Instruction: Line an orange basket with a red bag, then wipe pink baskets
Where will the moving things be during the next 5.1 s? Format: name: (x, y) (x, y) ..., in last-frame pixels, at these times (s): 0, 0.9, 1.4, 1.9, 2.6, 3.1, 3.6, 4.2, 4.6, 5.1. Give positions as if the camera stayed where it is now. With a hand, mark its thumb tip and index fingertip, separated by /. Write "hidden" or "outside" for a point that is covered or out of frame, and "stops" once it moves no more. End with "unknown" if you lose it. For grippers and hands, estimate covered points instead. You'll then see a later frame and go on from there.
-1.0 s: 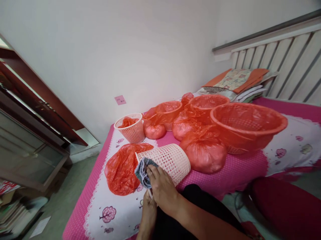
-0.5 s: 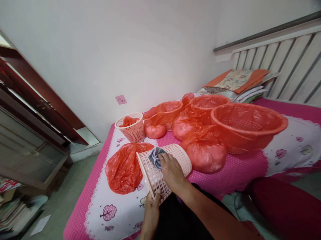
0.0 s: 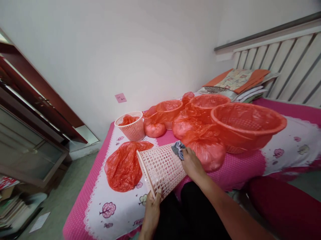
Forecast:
gray cleaning cloth: (179, 150) (169, 174) (156, 186) (156, 184) (160, 163) (174, 154) (183, 152) (191, 155) (190, 157) (177, 165)
left hand: (162, 186)/(164, 182) (165, 188)/(169, 185) (162, 193)/(160, 184) (164, 191)/(166, 189) (164, 195)/(167, 188) (164, 195)/(166, 188) (165, 197)/(167, 189) (165, 194)/(162, 182) (161, 175)/(156, 171) (161, 180)/(159, 177)
right hand: (185, 158)/(181, 152) (176, 187)/(169, 174) (169, 201)/(154, 184) (164, 192)/(153, 181) (167, 169)/(159, 161) (181, 160)/(175, 153) (191, 160)/(185, 153) (197, 163)/(192, 160) (198, 164)/(191, 161) (183, 173)/(175, 163)

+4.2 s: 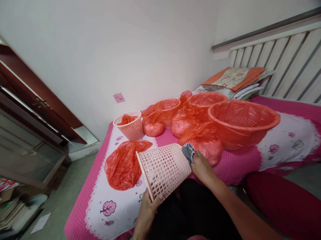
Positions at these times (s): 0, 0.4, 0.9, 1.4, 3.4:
empty pale pink perforated basket: (163, 171) (163, 170) (159, 166) (160, 164) (161, 169)
gray cleaning cloth: (189, 153) (188, 154) (175, 162) (164, 176) (183, 153)
left hand: (163, 190)/(161, 179) (159, 172)/(154, 168) (159, 176)/(157, 174) (161, 181)/(161, 177) (161, 186)/(162, 183)
right hand: (195, 160)/(190, 157) (196, 161)/(189, 158) (181, 169)/(173, 160) (166, 181)/(156, 173) (188, 160)/(183, 150)

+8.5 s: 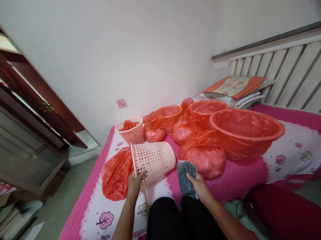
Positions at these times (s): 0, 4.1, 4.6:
gray cleaning cloth: hidden (181, 188) (181, 143)
left hand: (146, 168)/(143, 168) (142, 146)/(146, 149) unknown

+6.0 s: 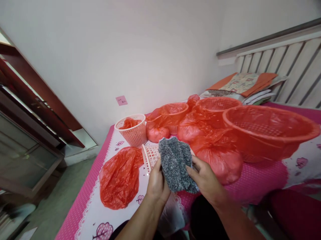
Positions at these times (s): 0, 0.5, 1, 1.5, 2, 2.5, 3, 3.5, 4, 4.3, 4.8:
empty pale pink perforated basket: (158, 163) (158, 163) (158, 163) (158, 163) (158, 163) (158, 163) (158, 163) (158, 163) (170, 171) stops
gray cleaning cloth: (177, 164) (196, 163) (201, 178) (194, 173) (192, 172) (193, 176) (191, 174) (195, 169) (210, 161) (208, 162) (196, 168)
left hand: (167, 154)/(174, 151) (175, 159)/(179, 157) (178, 158)/(182, 158) (179, 161)/(178, 155) (176, 161)/(174, 152) (176, 157)/(177, 157) (182, 159)/(180, 157) (182, 161)/(180, 155) (155, 159)/(153, 155) (159, 171)/(156, 164) (164, 175)/(162, 159)
right hand: (180, 164)/(175, 156) (210, 158)/(203, 149) (210, 163)/(204, 158) (211, 157)/(201, 154) (212, 159)/(212, 154) (210, 162)/(202, 158) (193, 166)/(192, 163) (193, 166)/(191, 160) (210, 155)/(209, 151) (208, 159)/(207, 155) (196, 165)/(198, 165)

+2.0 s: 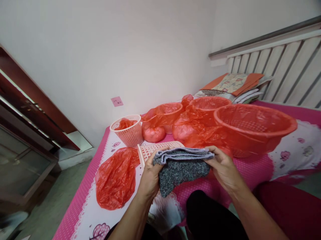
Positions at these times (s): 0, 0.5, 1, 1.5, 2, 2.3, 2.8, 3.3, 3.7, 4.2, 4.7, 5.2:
empty pale pink perforated basket: (158, 159) (158, 159) (158, 159) (158, 159) (163, 167) (164, 171) (163, 169) (166, 167) (168, 165) (168, 166) (169, 165) (168, 168)
gray cleaning cloth: (183, 168) (185, 172) (182, 170) (187, 165) (201, 157) (199, 159) (189, 164) (167, 168) (164, 172) (163, 171) (160, 172) (157, 176)
left hand: (168, 158)/(167, 150) (168, 154)/(170, 155) (174, 156)/(173, 154) (174, 158)/(172, 153) (149, 158)/(148, 154) (153, 170)/(151, 163) (158, 173)/(156, 157) (158, 174)/(159, 160) (163, 179)/(164, 163) (166, 183)/(166, 165) (155, 189)/(159, 177) (150, 162)/(150, 168)
right hand: (201, 155)/(202, 151) (199, 158)/(193, 155) (184, 162)/(184, 160) (185, 163)/(183, 157) (201, 152)/(200, 148) (199, 155)/(199, 152) (189, 162)/(190, 161) (179, 174)/(168, 167) (173, 176)/(161, 169) (171, 174)/(159, 166) (167, 176)/(157, 167) (164, 180)/(154, 172)

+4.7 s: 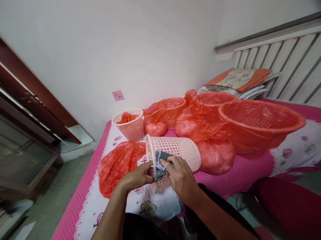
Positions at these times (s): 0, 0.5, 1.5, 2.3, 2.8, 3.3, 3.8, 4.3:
empty pale pink perforated basket: (173, 159) (171, 161) (170, 166) (172, 166) stops
gray cleaning cloth: (163, 165) (160, 169) (178, 153) (201, 160) (202, 170) (190, 169) (172, 170) (170, 165)
left hand: (158, 181)/(162, 169) (153, 155)/(153, 161) (158, 169)/(156, 174) (158, 167)/(160, 166) (157, 167)/(159, 165) (158, 170)/(158, 168) (159, 177)/(162, 168) (160, 182)/(163, 172)
right hand: (171, 169)/(160, 160) (167, 172)/(157, 165) (185, 159)/(177, 150) (203, 156)/(202, 153) (199, 161)/(198, 157) (190, 167)/(190, 167) (175, 176)/(163, 172) (168, 172)/(158, 165)

